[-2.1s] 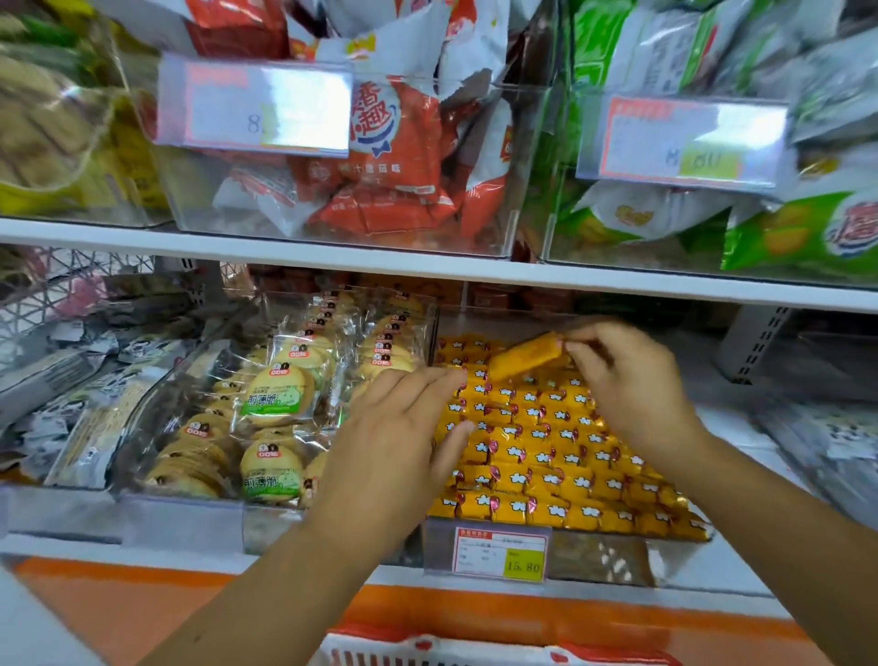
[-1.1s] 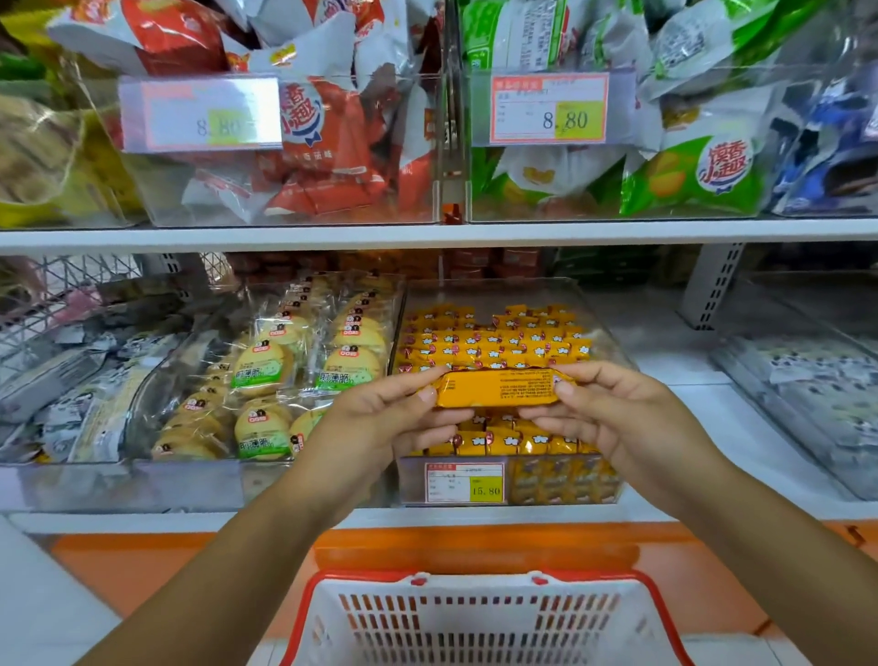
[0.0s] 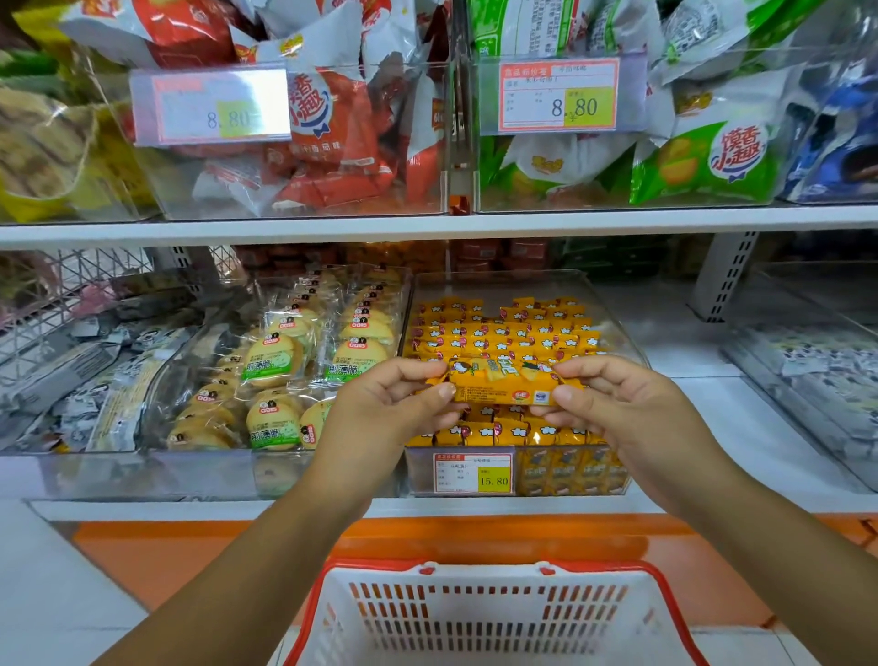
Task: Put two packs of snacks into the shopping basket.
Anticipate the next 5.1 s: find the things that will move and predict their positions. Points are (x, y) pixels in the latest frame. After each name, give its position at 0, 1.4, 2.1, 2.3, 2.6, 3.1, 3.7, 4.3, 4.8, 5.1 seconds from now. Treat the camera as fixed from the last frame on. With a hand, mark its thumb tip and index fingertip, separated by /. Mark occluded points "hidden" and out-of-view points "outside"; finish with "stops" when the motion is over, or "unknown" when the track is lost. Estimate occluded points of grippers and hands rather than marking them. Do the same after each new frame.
yellow snack bar pack: (501, 382) (504, 386) (512, 386) (512, 387) (527, 313) (491, 285) hidden hidden hidden hidden
yellow snack bar pack: hidden hidden hidden hidden hidden hidden hidden hidden (495, 338) (499, 367)
left hand: (445, 392)/(446, 370) (453, 392)/(452, 370) (461, 397)/(464, 368) (462, 401)/(464, 366) (436, 364)/(434, 328) (408, 363)/(403, 339) (407, 363)/(404, 341) (408, 363)/(405, 343) (447, 369)/(435, 319) (441, 378)/(447, 356)
right hand: (561, 396)/(550, 371) (554, 394)/(548, 369) (559, 382)/(552, 379) (548, 386)/(546, 374) (547, 315)/(549, 301) (498, 275)/(501, 255) (491, 302)/(488, 311) (522, 306)/(524, 305) (544, 327)/(540, 326) (557, 365)/(558, 363)

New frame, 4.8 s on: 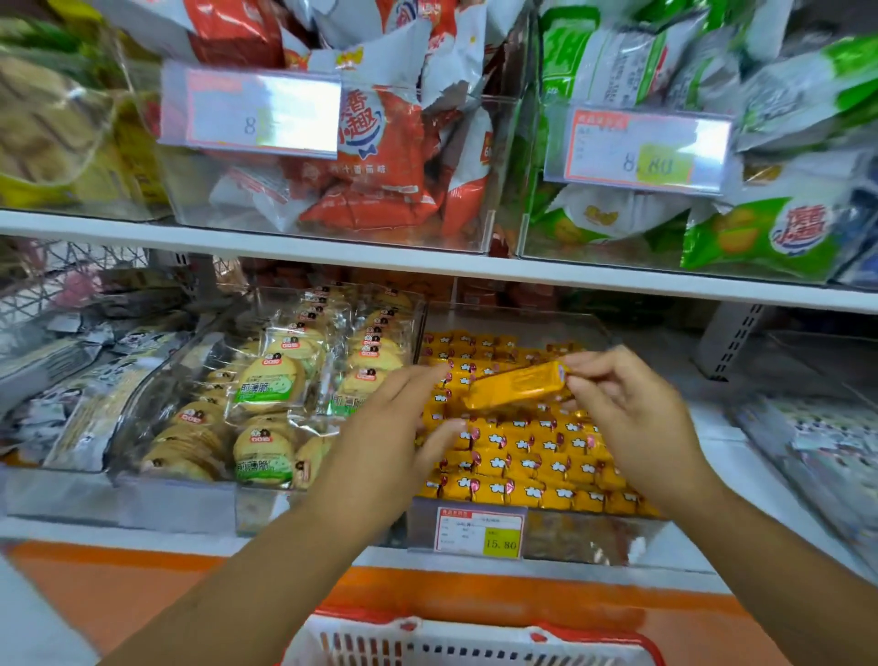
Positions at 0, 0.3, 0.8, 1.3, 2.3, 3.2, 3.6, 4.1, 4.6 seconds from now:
yellow snack bar pack: (517, 387) (523, 423) (518, 441) (519, 430) (517, 432) (520, 433) (519, 438) (532, 438) (557, 402)
left hand: (464, 417)/(455, 359) (460, 428)/(466, 403) (454, 432)/(466, 413) (453, 444)/(454, 417) (451, 435)/(458, 414) (447, 420)/(447, 420) (463, 437)/(464, 407) (458, 424)/(470, 420) (508, 410)/(505, 372)
right hand: (570, 381)/(569, 381) (585, 427)/(588, 426) (573, 444)/(561, 424) (587, 452)/(567, 415) (579, 444)/(567, 422) (585, 437)/(579, 426) (576, 454)/(563, 422) (569, 453)/(564, 414) (590, 400)/(586, 382)

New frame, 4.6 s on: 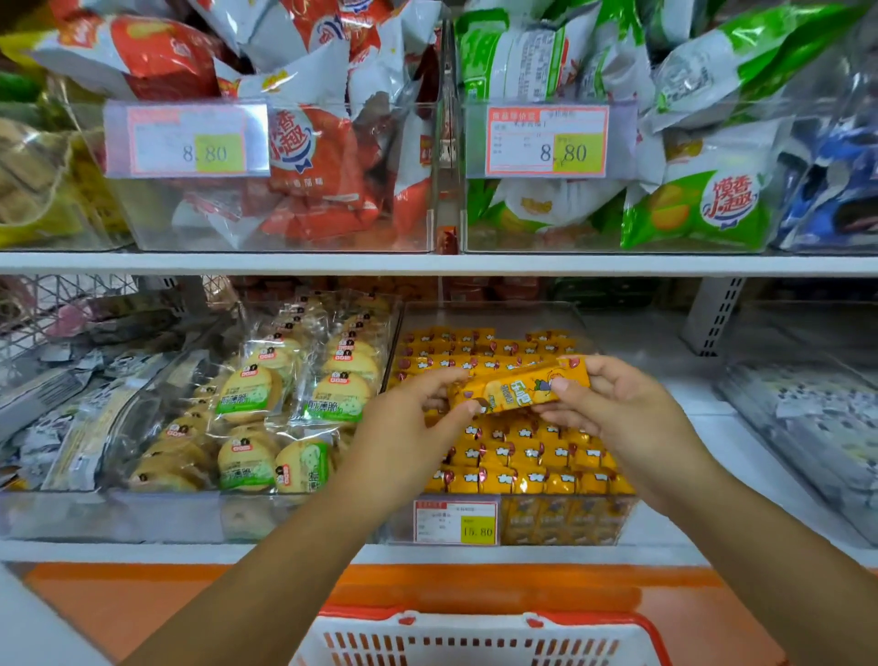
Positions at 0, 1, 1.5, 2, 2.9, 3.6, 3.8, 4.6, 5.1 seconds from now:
yellow snack bar pack: hidden hidden hidden (533, 311) (488, 509) (473, 573) (466, 652) outside outside
left hand: (473, 398)/(471, 362) (501, 395)/(485, 365) (529, 358)/(515, 331) (530, 351)/(512, 326) (482, 518)/(480, 485) (481, 562)/(476, 517) (463, 633)/(462, 581) outside (470, 614)/(486, 578)
right hand: (552, 382)/(550, 366) (509, 333)/(496, 331) (533, 332)/(528, 332) (563, 307)/(555, 308) (525, 461)/(520, 455) (487, 527)/(489, 474) (459, 603)/(467, 570) outside (512, 613)/(506, 602)

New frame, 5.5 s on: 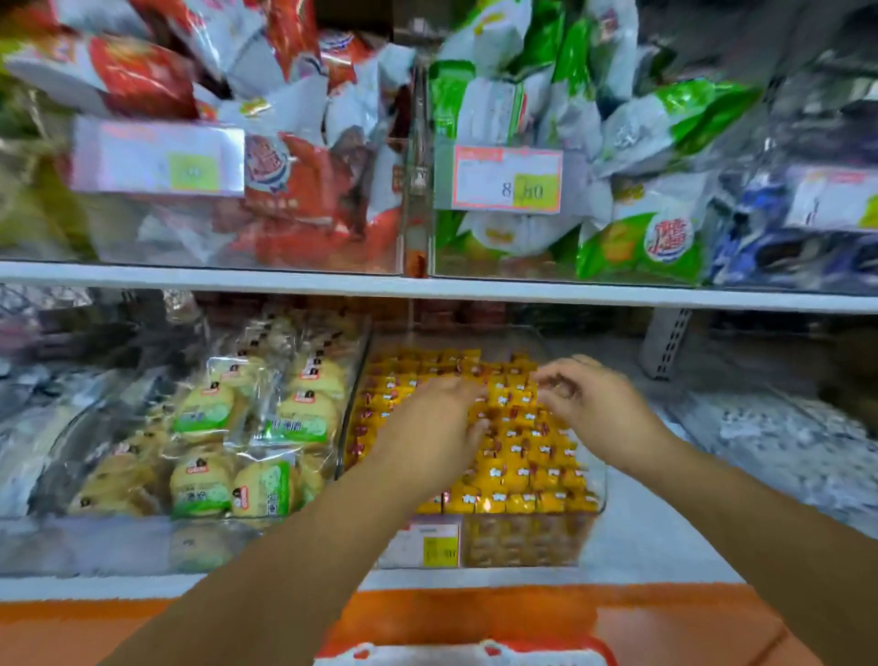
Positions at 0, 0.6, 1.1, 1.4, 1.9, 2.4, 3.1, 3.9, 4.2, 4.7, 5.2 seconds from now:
yellow snack bar pack: hidden hidden (506, 367) (469, 423) (456, 453) (455, 451) (462, 450) (460, 450) (462, 458) (459, 451) (466, 450)
left hand: (487, 415)/(487, 378) (502, 380)/(497, 353) (496, 405)/(485, 354) (463, 446)/(469, 405) (393, 456)/(418, 424) (391, 443)/(416, 431) (406, 461)/(409, 440) (397, 453)/(389, 462) (403, 450)/(399, 431) (401, 456)/(413, 430) (417, 461)/(427, 450)
right hand: (536, 392)/(528, 380) (523, 347)/(525, 356) (535, 347)/(524, 345) (525, 402)/(525, 408) (517, 455)/(498, 434) (511, 452)/(502, 458) (512, 461)/(503, 435) (520, 450)/(518, 464) (521, 442)/(517, 434) (514, 454)/(504, 432) (508, 449)/(503, 441)

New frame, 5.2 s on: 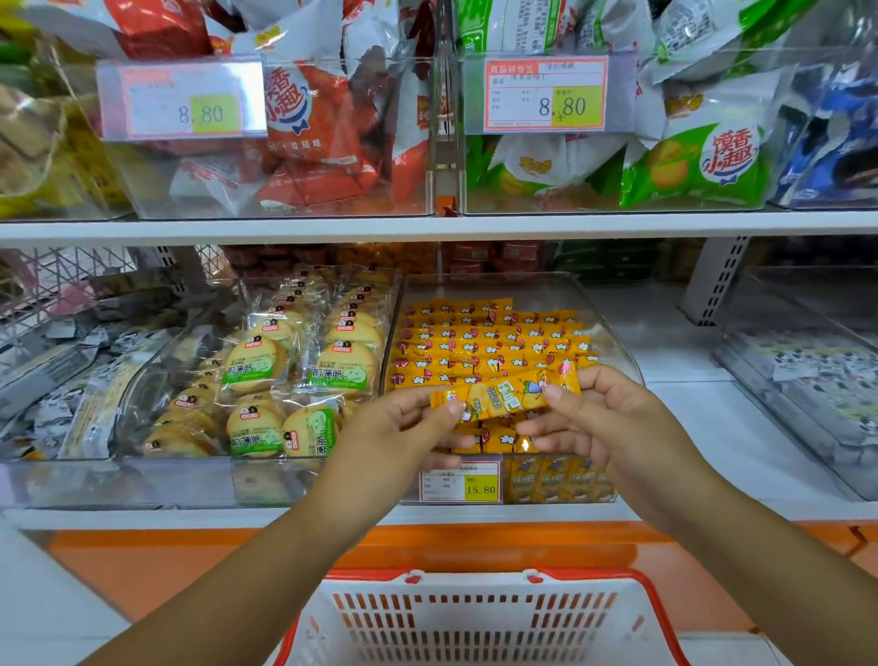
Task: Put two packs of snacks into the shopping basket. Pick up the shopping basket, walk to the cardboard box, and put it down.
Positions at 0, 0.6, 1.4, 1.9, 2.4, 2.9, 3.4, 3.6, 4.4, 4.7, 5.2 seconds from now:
yellow snack bar pack: (503, 394) (553, 284) hidden hidden hidden hidden hidden hidden hidden hidden hidden
white shopping basket with red handles: (477, 622) (477, 622) (477, 622) (477, 622) (477, 622) outside outside outside hidden hidden hidden
left hand: (455, 405)/(464, 396) (506, 364)/(485, 325) (501, 364)/(485, 329) (489, 384)/(484, 342) outside outside outside outside unknown
right hand: (547, 391)/(541, 385) (564, 284)/(570, 271) (517, 308)/(511, 303) (534, 308)/(520, 287) outside/(692, 637) outside outside outside outside outside outside

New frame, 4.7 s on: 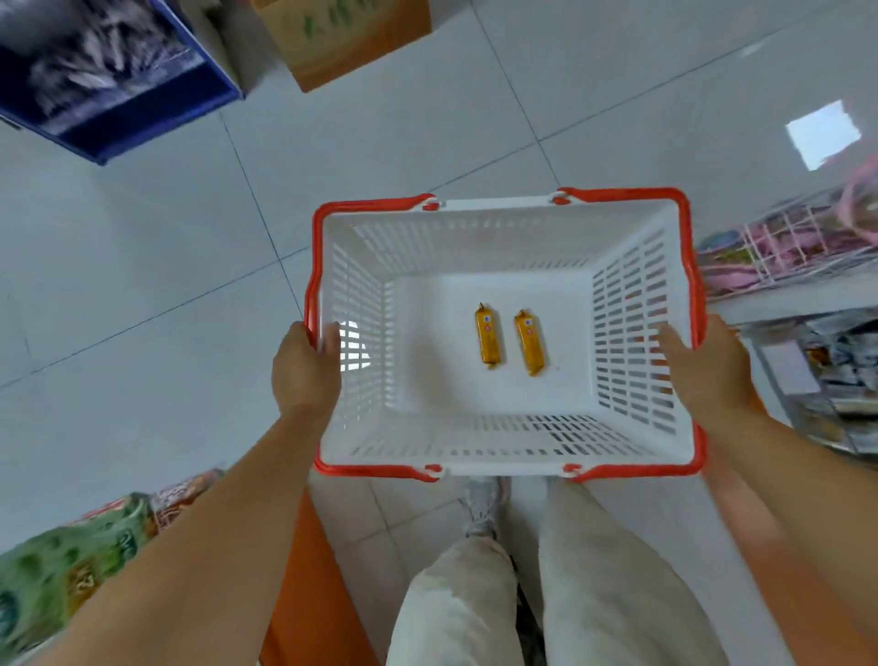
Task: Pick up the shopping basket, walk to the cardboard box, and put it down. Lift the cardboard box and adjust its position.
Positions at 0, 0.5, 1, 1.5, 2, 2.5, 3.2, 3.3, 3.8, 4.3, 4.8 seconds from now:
yellow snack bar pack: (487, 336) (486, 152) outside outside outside outside outside outside outside hidden hidden
yellow snack bar pack: (530, 343) (528, 154) outside outside outside outside outside outside outside hidden hidden
white shopping basket with red handles: (503, 336) (498, 201) (547, 30) outside outside outside outside stops
left hand: (327, 322)/(318, 354) (333, 103)/(327, 139) outside outside outside outside outside outside outside outside outside
right hand: (664, 327)/(672, 326) (659, 57)/(667, 75) outside outside outside outside outside outside outside outside outside

